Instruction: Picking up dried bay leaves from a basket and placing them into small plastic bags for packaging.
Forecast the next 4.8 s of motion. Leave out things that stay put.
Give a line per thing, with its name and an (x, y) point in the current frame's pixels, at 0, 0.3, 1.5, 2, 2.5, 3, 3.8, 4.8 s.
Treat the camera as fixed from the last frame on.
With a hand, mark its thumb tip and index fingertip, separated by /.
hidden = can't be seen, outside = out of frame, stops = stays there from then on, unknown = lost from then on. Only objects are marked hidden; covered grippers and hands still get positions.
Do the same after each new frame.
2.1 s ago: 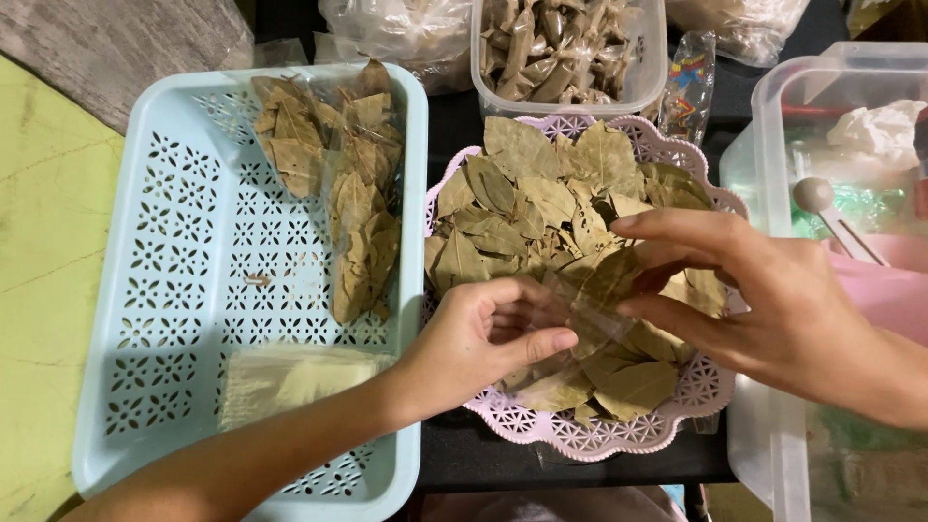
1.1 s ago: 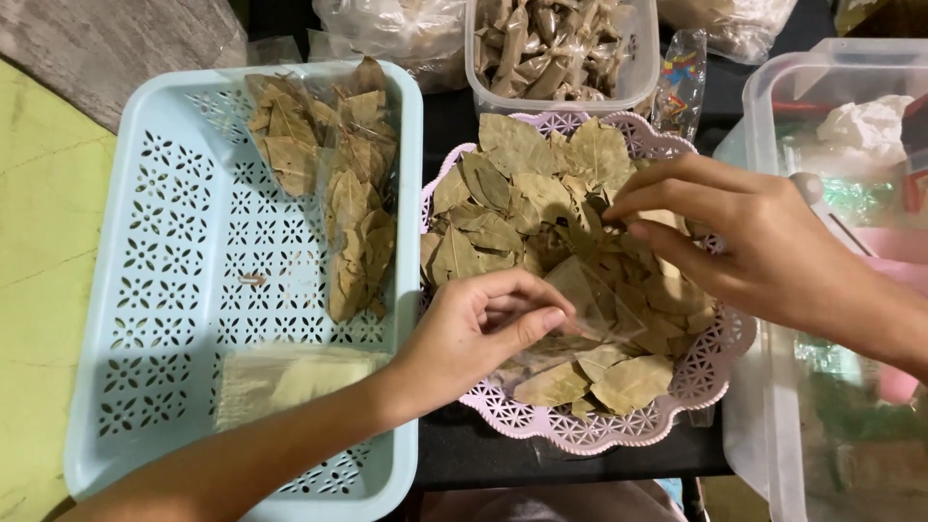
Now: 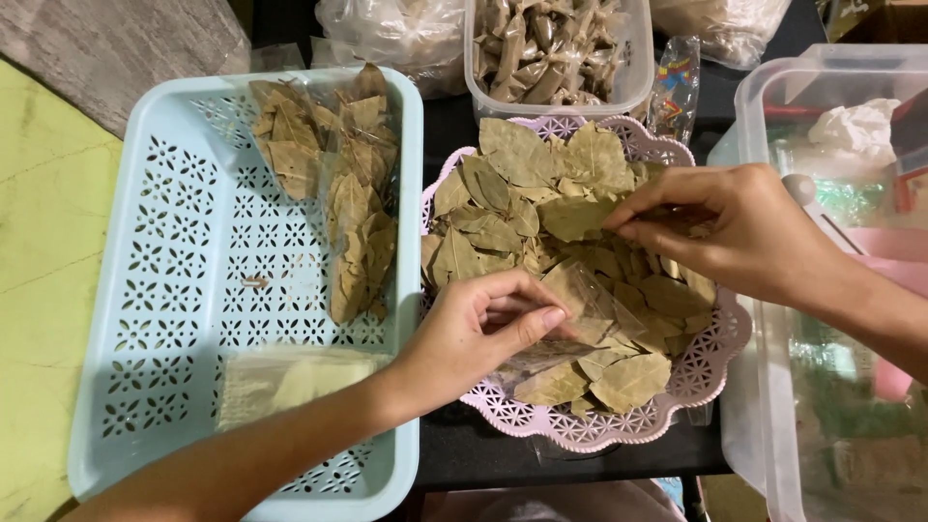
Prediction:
oval dried bay leaf: (577, 218) (579, 244) (578, 289) hidden hidden hidden hidden hidden
dried bay leaf: hidden hidden hidden hidden hidden (594, 237) (641, 271) (616, 295)
right hand: (636, 235)/(617, 230) (640, 235)/(612, 226) (615, 302)/(624, 284) (633, 261)/(600, 237) (614, 306)/(581, 276) (634, 265)/(611, 247) (679, 267)/(658, 244) (649, 322)/(611, 269)

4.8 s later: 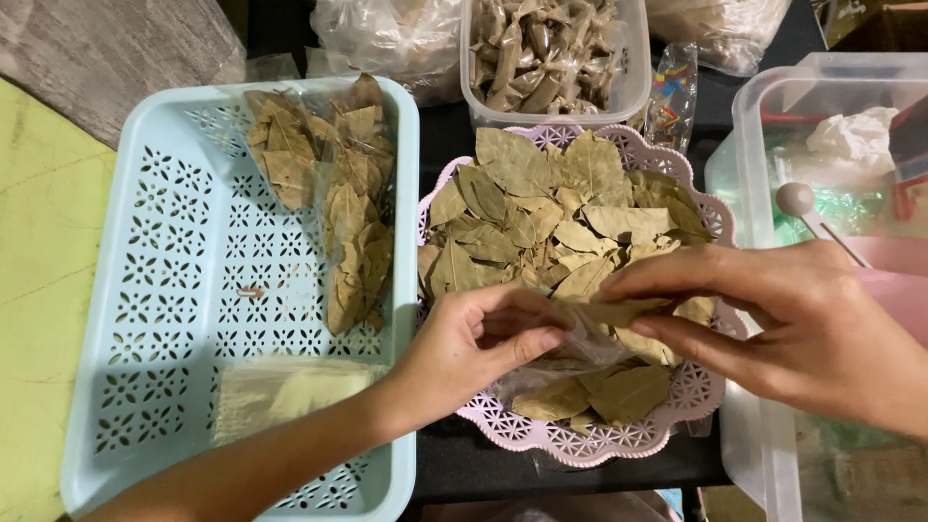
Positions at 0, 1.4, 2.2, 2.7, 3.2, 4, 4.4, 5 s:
small dried bay leaf: hidden hidden hidden (622, 270) (599, 314) hidden hidden hidden
left hand: (550, 349)/(563, 326) (549, 339)/(558, 322) (547, 336)/(557, 322) (545, 341)/(550, 326) (550, 343)/(549, 330) (549, 350)/(563, 327) (550, 350)/(561, 327) (539, 322)/(547, 307)
right hand: (648, 338)/(610, 284) (651, 251)/(630, 225) (648, 261)/(630, 236) (655, 275)/(641, 253) (637, 322)/(620, 304) (615, 342)/(578, 312) (602, 355)/(581, 335) (615, 309)/(573, 254)

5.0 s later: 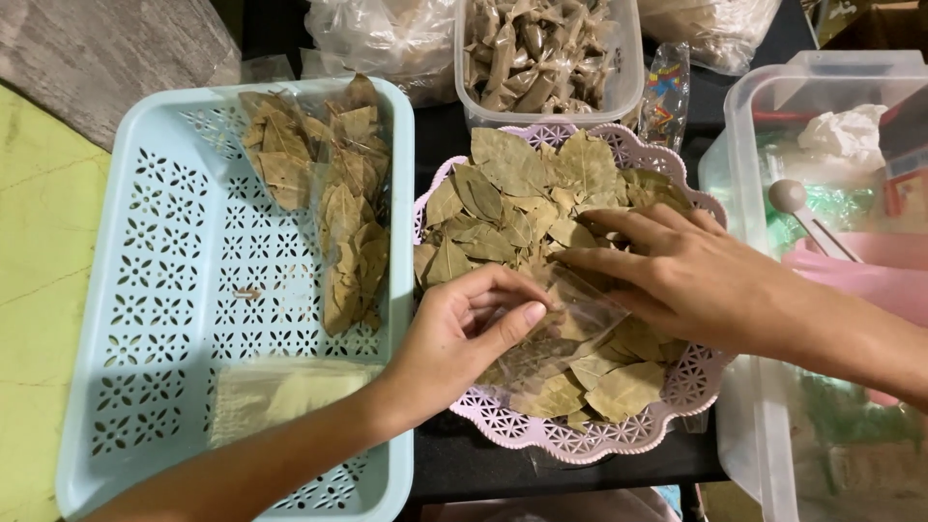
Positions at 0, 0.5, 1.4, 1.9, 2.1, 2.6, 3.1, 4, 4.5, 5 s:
small clear plastic bag: (560, 328) (557, 327) (555, 327) (553, 335) (554, 333) (553, 333) (556, 336) (539, 337) (543, 339) (555, 333)
dried bay leaf: hidden (586, 233) (620, 221) (618, 274) (606, 281) (574, 297) hidden hidden hidden hidden
right hand: (609, 306)/(567, 252) (629, 297)/(597, 243) (652, 230)/(654, 214) (647, 284)/(662, 229) (641, 289)/(659, 249) (609, 309)/(592, 281) (622, 270)/(586, 260) (683, 212)/(674, 193) (674, 212)/(659, 165) (675, 252)/(680, 169)

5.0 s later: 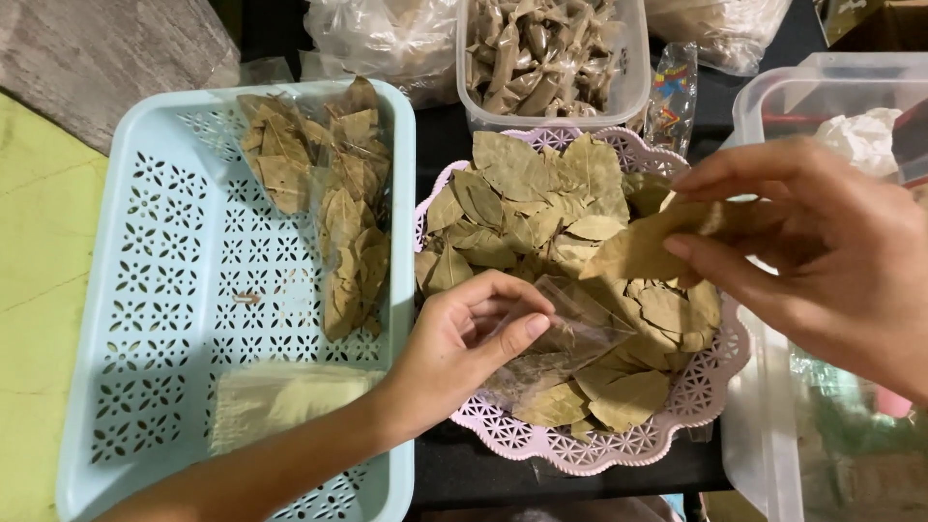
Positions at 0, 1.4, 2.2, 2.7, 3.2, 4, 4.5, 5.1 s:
small clear plastic bag: (558, 339) (551, 352) (549, 359) (548, 359) (548, 362) (554, 350) stops
long tan bay leaf: (652, 244) (592, 290) (577, 306) (562, 322) hidden hidden hidden hidden
right hand: (682, 259)/(689, 173) (633, 309)/(654, 234) (612, 322)/(614, 285) (611, 326)/(588, 294) (596, 348)/(562, 303) (619, 315)/(572, 286) (712, 224)/(646, 181) (694, 290)/(648, 230)

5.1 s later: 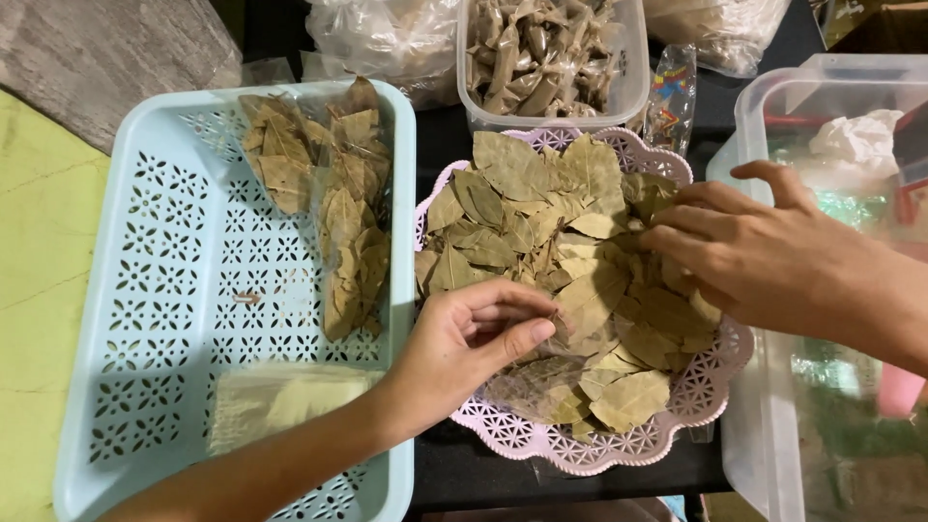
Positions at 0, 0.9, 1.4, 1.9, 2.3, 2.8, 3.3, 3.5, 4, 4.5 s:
ragged dried bay leaf: hidden (654, 225) (650, 241) (605, 295) (603, 291) (608, 280) (598, 304) (597, 305) (598, 283) (613, 293)
right hand: (693, 294)/(647, 234) (675, 235)/(680, 225) (670, 264)/(685, 202) (640, 319)/(635, 275) (630, 316)/(626, 272) (636, 307)/(630, 269) (629, 330)/(626, 282) (631, 334)/(641, 307) (635, 295)/(608, 282) (649, 289)/(623, 265)

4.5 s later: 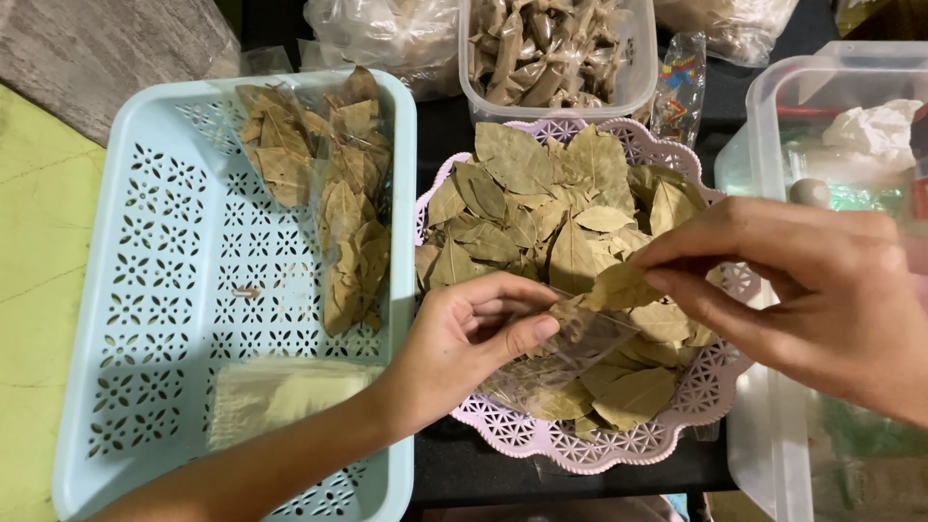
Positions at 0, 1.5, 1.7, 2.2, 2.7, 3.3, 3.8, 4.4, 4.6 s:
small clear plastic bag: (558, 348) (549, 336) (579, 319) (569, 311) (560, 307) (555, 302) (556, 311) (562, 327) (562, 327)
large tan bay leaf: hidden hidden hidden hidden hidden hidden (646, 232) (667, 206) (674, 197)
left hand: (547, 334)/(558, 308) (531, 317)/(545, 288) (545, 332)/(546, 275) (533, 316)/(529, 285) (526, 310)/(531, 280) (523, 306)/(525, 272) (529, 311)/(531, 281) (540, 324)/(541, 295) (541, 322)/(550, 294)
right hand: (657, 284)/(631, 259) (615, 337)/(582, 259) (646, 279)/(625, 221) (656, 256)/(635, 207) (671, 283)/(656, 245) (647, 287)/(638, 267) (682, 221)/(660, 165) (710, 190)/(747, 135) (726, 178)/(760, 119)

